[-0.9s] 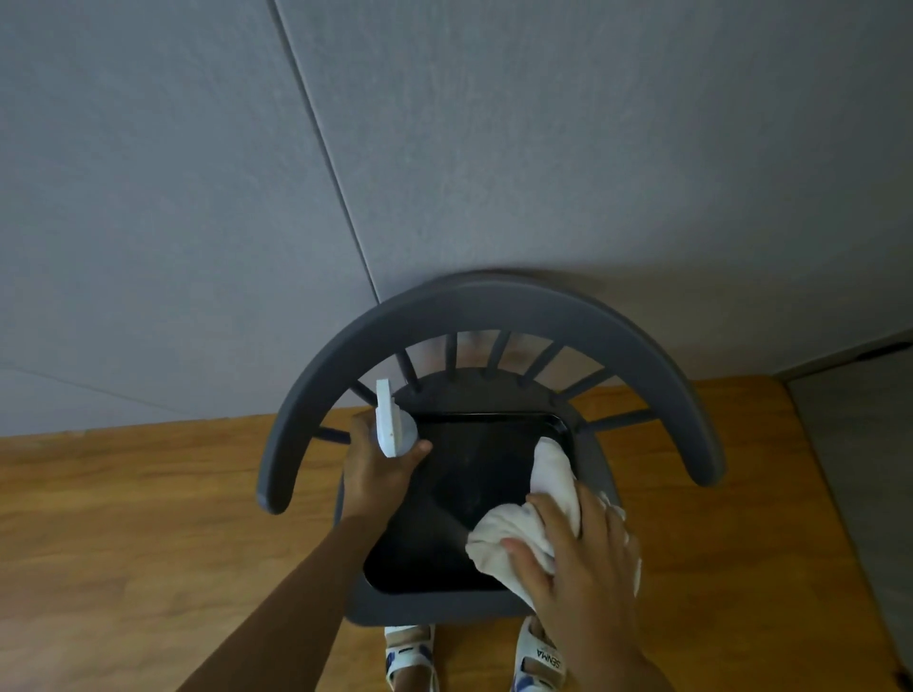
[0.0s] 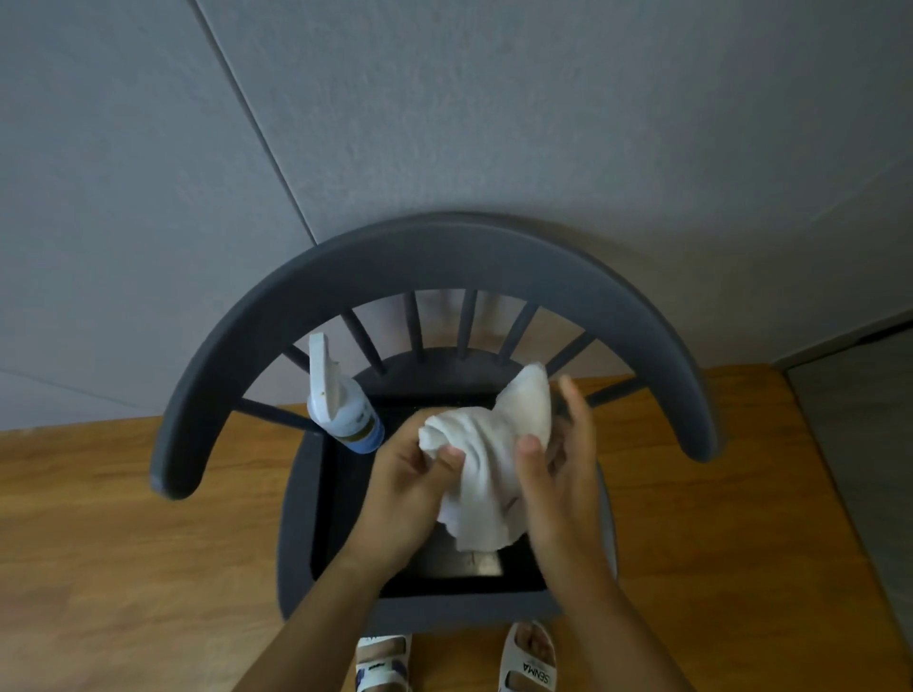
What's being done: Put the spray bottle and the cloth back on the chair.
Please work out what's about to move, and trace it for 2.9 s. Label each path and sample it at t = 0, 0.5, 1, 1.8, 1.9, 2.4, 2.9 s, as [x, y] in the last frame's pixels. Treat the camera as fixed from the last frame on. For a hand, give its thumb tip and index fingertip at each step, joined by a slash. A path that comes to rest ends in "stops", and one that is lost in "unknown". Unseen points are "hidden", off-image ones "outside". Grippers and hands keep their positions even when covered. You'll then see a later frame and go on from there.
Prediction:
white cloth: [488, 459] [489, 452] [521, 496] [490, 461] [485, 451] [492, 446] [492, 448]
left hand: [458, 445]/[468, 431] [421, 422]/[440, 415] [464, 451]/[469, 431] [486, 492]/[468, 415] [483, 487]/[463, 407] [484, 476]/[457, 404] [486, 483]/[467, 411]
right hand: [514, 440]/[560, 379] [555, 431]/[566, 420] [576, 435]/[582, 419] [502, 482]/[498, 434] [502, 472]/[496, 424] [507, 464]/[511, 420] [494, 491]/[494, 417]

